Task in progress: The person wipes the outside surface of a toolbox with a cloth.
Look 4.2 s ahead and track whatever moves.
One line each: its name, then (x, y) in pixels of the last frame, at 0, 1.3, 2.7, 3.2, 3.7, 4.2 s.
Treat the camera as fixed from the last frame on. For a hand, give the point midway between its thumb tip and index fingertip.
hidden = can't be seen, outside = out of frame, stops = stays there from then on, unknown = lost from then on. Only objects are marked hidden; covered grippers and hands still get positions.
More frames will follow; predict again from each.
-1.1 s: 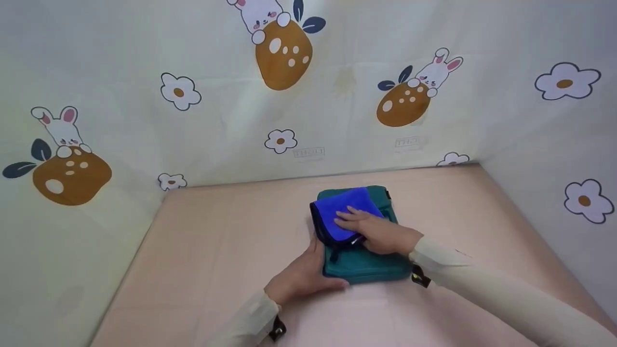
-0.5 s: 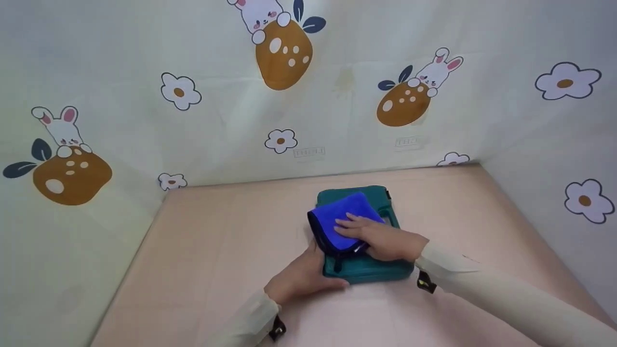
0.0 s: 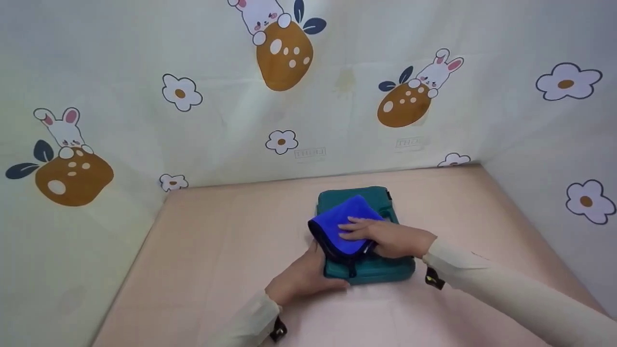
blue cloth with black trim: (345, 227) (374, 217) (383, 212) (390, 216) (392, 224) (395, 231)
right hand: (352, 243) (384, 232) (391, 225) (395, 230) (398, 238) (395, 245)

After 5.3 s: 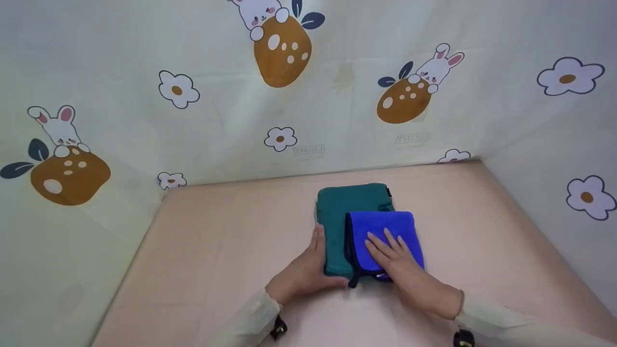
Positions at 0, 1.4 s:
blue cloth with black trim: (384, 244) (423, 199)
right hand: (375, 257) (428, 196)

